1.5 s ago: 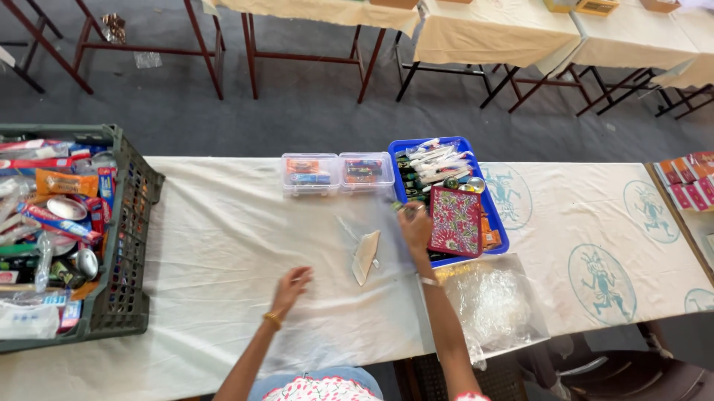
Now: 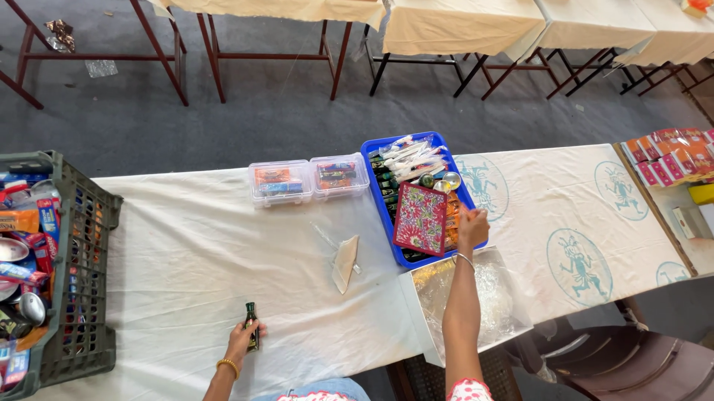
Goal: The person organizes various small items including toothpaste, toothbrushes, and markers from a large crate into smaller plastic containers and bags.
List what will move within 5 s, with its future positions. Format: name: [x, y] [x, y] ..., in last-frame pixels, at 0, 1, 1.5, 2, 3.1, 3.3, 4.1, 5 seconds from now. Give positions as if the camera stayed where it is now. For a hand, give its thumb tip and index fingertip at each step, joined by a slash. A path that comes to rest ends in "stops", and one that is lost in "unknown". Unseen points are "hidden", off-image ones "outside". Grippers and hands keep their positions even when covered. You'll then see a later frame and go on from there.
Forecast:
small dark green bottle: [252, 325] [265, 311] [267, 312] [270, 313] [230, 305] [228, 304] hidden [200, 271]
small orange packet: hidden [277, 307] [279, 307] [281, 308] [236, 316] [230, 314] stops
off-white wiping cloth: [345, 263] [345, 263] [345, 263] [345, 263] [312, 279] [313, 281] [230, 287] [175, 318]
left hand: [257, 318]/[258, 320] [290, 320]/[279, 307] unknown
right hand: [455, 210]/[469, 212] [405, 181]/[407, 180] [418, 173]/[419, 175] [420, 173]/[420, 175] [309, 275]/[323, 256] [329, 263]/[335, 260] [272, 258]/[265, 256] [225, 292]/[226, 279]

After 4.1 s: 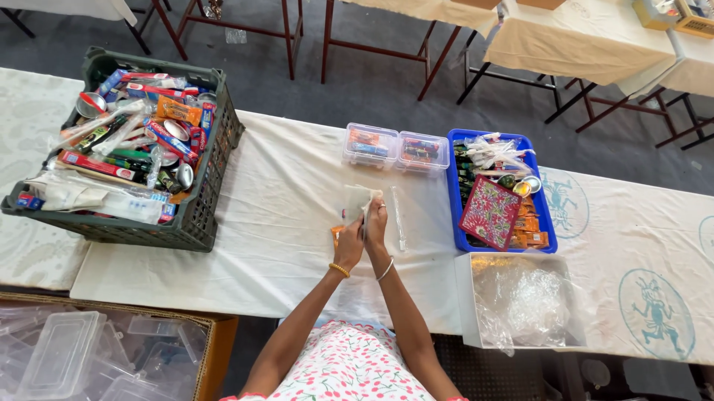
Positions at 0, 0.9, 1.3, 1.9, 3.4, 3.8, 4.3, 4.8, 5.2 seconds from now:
small dark green bottle: hidden [323, 191] [330, 184] [336, 174] [343, 185] [325, 175] [327, 192] [343, 221] [344, 228]
off-white wiping cloth: [359, 204] [339, 203] [341, 204] [356, 193] [353, 215] [339, 198] [340, 216] [358, 234] [366, 226]
left hand: [362, 227]/[364, 215] [329, 194]/[330, 186] [330, 191]/[341, 187] [344, 195]/[347, 182] [350, 190]/[359, 189] [330, 182]/[336, 173] [328, 193]/[328, 180] [334, 244]/[318, 233] [330, 230]/[331, 230]
right hand: [378, 203]/[371, 201] [346, 213]/[346, 205] [343, 206]/[345, 192] [360, 200]/[353, 196] [360, 201]/[350, 204] [339, 204]/[343, 191] [343, 217]/[340, 212] [360, 231]/[362, 230] [379, 220]/[368, 214]

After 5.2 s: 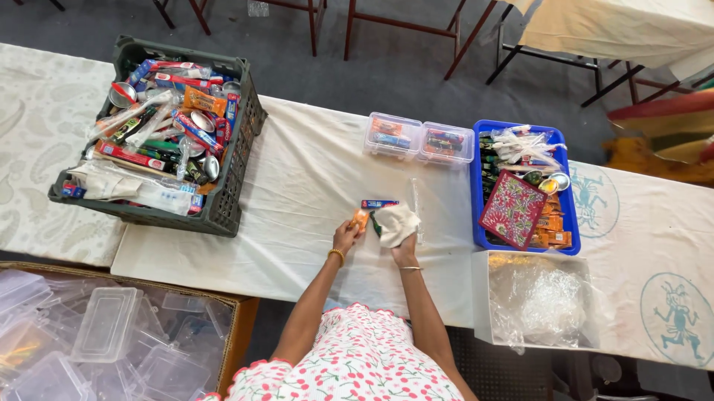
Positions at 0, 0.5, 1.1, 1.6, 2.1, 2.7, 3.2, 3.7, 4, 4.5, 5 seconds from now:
small orange packet: [359, 221] [369, 208] [385, 189] [379, 189] [373, 189] [377, 185] [390, 187] [381, 200] [380, 206] [379, 216] [377, 225]
off-white wiping cloth: [396, 223] [379, 195] [378, 203] [384, 195] [377, 201] [380, 197] [390, 198] [390, 205] [385, 202] [376, 211] [386, 208]
left hand: [359, 225]/[359, 225] [368, 222]/[372, 211] [366, 204]/[372, 209] [370, 210]/[371, 212] [360, 206]/[363, 197] [367, 210]/[371, 205] [372, 207]/[373, 211] [376, 207]/[377, 199] [369, 214]/[374, 199] [366, 203]/[375, 215] [383, 235]/[380, 230]
right hand: [409, 217]/[397, 211] [382, 189]/[376, 192] [379, 199]/[375, 193] [387, 189]/[380, 189] [367, 201]/[368, 193] [377, 193]/[377, 187] [397, 185]/[384, 186] [388, 198]/[382, 207] [373, 198]/[383, 193] [374, 218]/[378, 201] [382, 200]/[380, 213]

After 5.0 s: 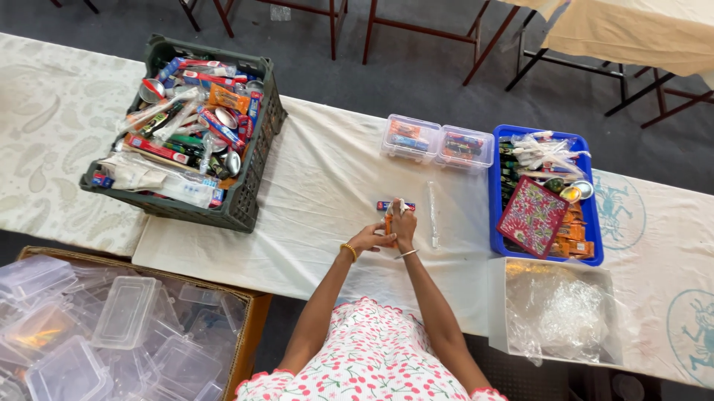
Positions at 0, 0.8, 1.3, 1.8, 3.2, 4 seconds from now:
small orange packet: [388, 223] hidden hidden [367, 236] stops
small blue and red toothpaste box: [395, 206] [402, 196] [384, 206] [415, 218] [406, 233] [400, 202]
off-white wiping cloth: [398, 207] [410, 211] [413, 210] [427, 183] [421, 192] [395, 204]
left hand: [394, 233]/[391, 229] [379, 220]/[371, 209] [374, 206]/[381, 209] [398, 221]/[402, 204] [403, 227]/[400, 209] [384, 223]/[383, 207]
right hand: [394, 198]/[391, 212] [397, 215]/[412, 211] [422, 214]/[413, 216] [414, 192]/[426, 183] [415, 190]/[423, 187] [397, 206]/[386, 203]

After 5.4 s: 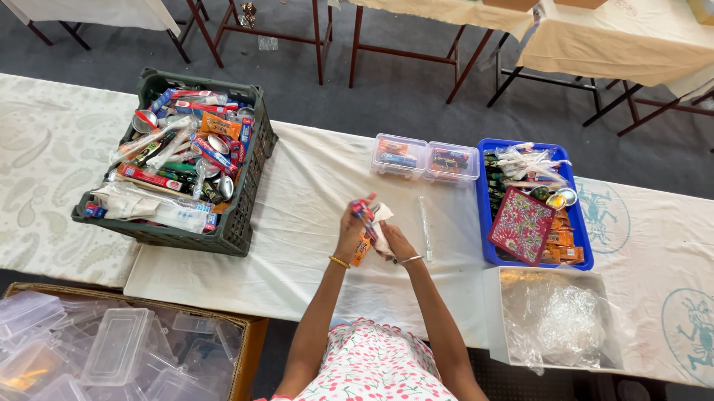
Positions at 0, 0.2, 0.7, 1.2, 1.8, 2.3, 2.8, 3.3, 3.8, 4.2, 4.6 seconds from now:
small blue and red toothpaste box: [364, 216] [354, 210] [382, 216] [345, 235] [317, 227] [325, 230] [371, 220] [350, 218] [345, 218] [363, 220] [424, 241]
off-white wiping cloth: [380, 226] [378, 217] [412, 205] [443, 202] [433, 218] stops
clear plastic bag: hidden hidden hidden hidden hidden [553, 288] [397, 216] [407, 221] [382, 219] [384, 226] [375, 216]
left hand: [368, 212]/[371, 203] [359, 208]/[358, 201] [383, 217]/[377, 206] [355, 233]/[341, 226] [325, 224]/[318, 224] [336, 226]/[327, 227] [389, 228]/[379, 224] [367, 223]/[360, 222] [364, 222]/[354, 221] [375, 229]/[362, 222] [353, 224]/[349, 214]
right hand: [382, 221]/[370, 238] [373, 226]/[377, 226] [413, 200]/[402, 207] [440, 205]/[467, 205] [492, 307]/[517, 308] [551, 291]/[555, 292] [400, 232]/[407, 231] [409, 213]/[406, 208] [403, 223]/[409, 220] [359, 227]/[371, 212] [418, 219]/[418, 222]

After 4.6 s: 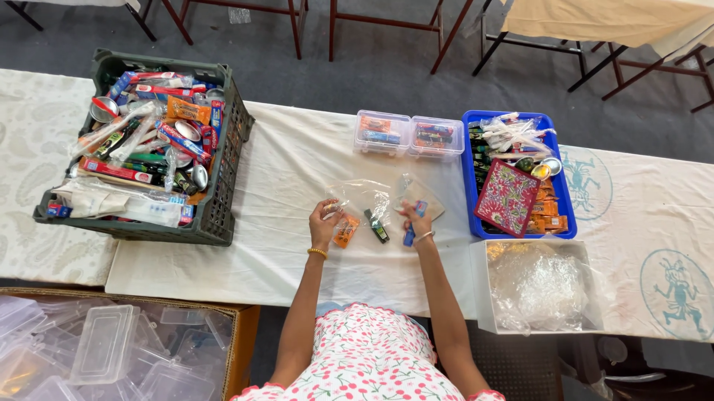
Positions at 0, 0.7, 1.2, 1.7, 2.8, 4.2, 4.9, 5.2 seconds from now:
small blue and red toothpaste box: [414, 223] [395, 218] [402, 227] [380, 224] [341, 207] [354, 205] [331, 207] [322, 208]
clear plastic bag: [364, 200] [370, 203] [357, 194] [352, 194] [350, 188] [367, 187] [348, 194] [340, 193]
left hand: [341, 210]/[337, 200] [376, 213]/[368, 212] [358, 208]/[357, 203] [358, 211]/[360, 203] [373, 211]/[378, 202] [353, 201]/[356, 188] [343, 200]/[341, 193] [328, 200]/[324, 191]
right hand: [408, 201]/[407, 203] [374, 217]/[381, 221] [393, 216]/[406, 212] [380, 223]/[384, 216] [365, 235]/[365, 222] [368, 227]/[371, 212] [372, 212]/[371, 209] [350, 236]/[354, 214]

